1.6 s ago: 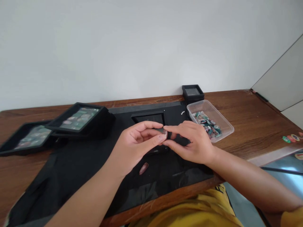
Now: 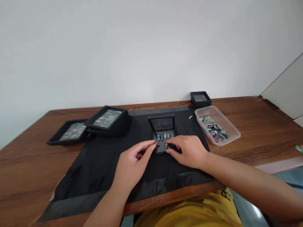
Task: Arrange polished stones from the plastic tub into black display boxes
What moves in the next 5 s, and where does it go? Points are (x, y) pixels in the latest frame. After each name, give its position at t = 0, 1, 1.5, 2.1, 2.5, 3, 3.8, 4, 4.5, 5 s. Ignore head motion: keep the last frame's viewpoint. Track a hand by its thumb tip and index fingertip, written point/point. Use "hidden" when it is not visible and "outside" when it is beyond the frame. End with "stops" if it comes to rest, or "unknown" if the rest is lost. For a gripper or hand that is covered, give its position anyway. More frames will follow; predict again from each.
green polished stone: hidden hidden (181, 146) (180, 146) (179, 147) (180, 149) (178, 149) (172, 152) (171, 159) (169, 160)
left hand: (154, 145)/(155, 143) (149, 152)/(150, 146) (156, 148)/(153, 146) (155, 148)/(152, 148) (152, 149)/(153, 147) (154, 151)/(155, 151) (162, 154)/(165, 150) (166, 158)/(170, 152) (168, 159)/(172, 156) (166, 157)/(170, 156)
right hand: (168, 150)/(166, 144) (172, 150)/(167, 142) (183, 146)/(183, 145) (184, 147)/(182, 146) (183, 148)/(181, 146) (183, 149)/(180, 148) (180, 148)/(179, 151) (166, 157)/(176, 156) (166, 163)/(172, 163) (165, 163)/(170, 162)

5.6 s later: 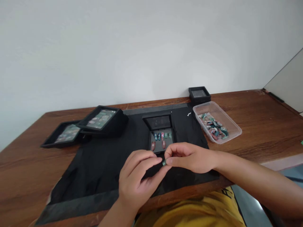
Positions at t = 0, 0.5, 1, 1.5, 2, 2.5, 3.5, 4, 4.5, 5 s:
green polished stone: (164, 163) (166, 165) (165, 168) (160, 145) stops
green and white polished stone: hidden hidden hidden hidden hidden hidden hidden (203, 119) (185, 126) (169, 142)
left hand: (165, 158)/(164, 161) (165, 163)/(169, 161) (167, 166)/(165, 163) (160, 145)/(159, 143) (160, 146)/(158, 142) (154, 145)/(153, 140) (149, 144)/(151, 141) (147, 144)/(151, 142) (145, 144)/(147, 141) (150, 145)/(152, 143)
right hand: (162, 164)/(168, 164) (161, 171)/(168, 167) (158, 174)/(165, 166) (165, 148)/(167, 145) (192, 122)/(191, 125) (205, 122)/(201, 117) (204, 122)/(202, 123) (206, 118)/(205, 119) (187, 125)/(185, 124) (172, 142)/(164, 138)

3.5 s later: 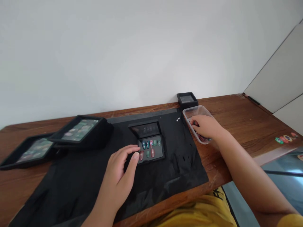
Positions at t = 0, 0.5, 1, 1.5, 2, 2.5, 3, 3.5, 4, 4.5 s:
green and white polished stone: hidden (192, 123) (173, 131) (158, 149) stops
left hand: (137, 153)/(140, 149) (135, 153)/(139, 150) (132, 154)/(135, 150) (138, 155)/(140, 152) (134, 156)/(133, 154) (138, 156)/(138, 153) (139, 157)/(140, 158) (145, 156)/(141, 161) (145, 154)/(140, 161) (142, 156)/(141, 158)
right hand: (193, 126)/(192, 127) (195, 122)/(194, 123) (175, 131)/(173, 129) (162, 149)/(154, 145) (160, 151)/(147, 144) (160, 151)/(151, 145) (160, 150)/(152, 147) (159, 151)/(152, 150) (156, 152)/(152, 149) (158, 154)/(158, 154)

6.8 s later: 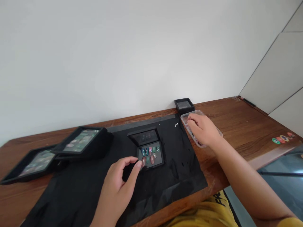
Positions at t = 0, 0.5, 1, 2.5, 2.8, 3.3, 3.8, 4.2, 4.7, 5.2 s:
slender pink polished stone: (188, 120) (157, 168) (157, 180) (150, 172) (151, 170) (150, 173) (161, 149) (162, 155) (161, 157) (161, 157)
left hand: (139, 162)/(137, 161) (147, 176)/(148, 162) (155, 183)/(160, 167) (143, 174)/(152, 173) (146, 171)/(153, 172) (147, 171)/(151, 177) (123, 167)/(133, 169) (124, 167)/(129, 176) (129, 167)/(133, 171) (124, 164)/(126, 162)
right hand: (189, 121)/(190, 128) (156, 166)/(157, 174) (154, 185)/(162, 189) (147, 172)/(156, 174) (148, 167)/(149, 168) (149, 175)/(141, 162) (159, 156)/(157, 146) (162, 162)/(160, 156) (162, 165)/(159, 157) (163, 161)/(158, 157)

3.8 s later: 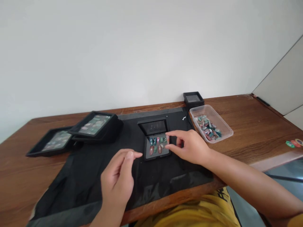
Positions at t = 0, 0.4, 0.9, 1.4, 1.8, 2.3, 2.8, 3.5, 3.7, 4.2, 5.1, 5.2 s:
slender pink polished stone: (168, 140) (168, 146) (167, 148) (167, 148) (167, 148) hidden hidden hidden hidden (159, 166) stops
left hand: (132, 153)/(141, 156) (134, 153)/(137, 162) (137, 153)/(141, 158) (133, 150)/(134, 149) (137, 151)/(137, 151) (137, 151)/(139, 150) (138, 151)/(140, 150) (141, 154)/(144, 155) (144, 155)/(146, 155) (152, 161)/(154, 160) (154, 164)/(157, 171) (154, 164)/(157, 170)
right hand: (166, 147)/(164, 137) (168, 153)/(166, 147) (168, 155)/(165, 148) (169, 152)/(165, 147) (167, 152)/(165, 147) (166, 150)/(164, 148) (164, 151)/(164, 152) (167, 147)/(167, 147) (165, 148)/(163, 148) (166, 149)/(163, 147) (160, 167)/(157, 162) (159, 169)/(155, 164)

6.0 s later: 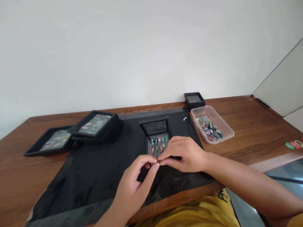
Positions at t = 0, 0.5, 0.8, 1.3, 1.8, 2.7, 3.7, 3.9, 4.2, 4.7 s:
slender pink polished stone: (158, 161) (158, 159) (158, 162) (170, 138) (168, 144) (168, 148) stops
left hand: (154, 162)/(156, 164) (154, 161)/(155, 163) (154, 159)/(153, 161) (144, 156)/(141, 152) (149, 153)/(149, 149) (152, 154)/(156, 152) (150, 154)/(151, 155) (151, 154)/(151, 154) (149, 154)/(147, 150) (125, 126)/(134, 121)
right hand: (158, 165)/(157, 164) (159, 163)/(153, 161) (155, 169)/(150, 159) (167, 144)/(165, 128) (168, 149)/(165, 142) (169, 153)/(165, 151) (222, 116)/(210, 116) (206, 116)/(202, 116) (200, 125)/(197, 121) (194, 116)/(193, 114)

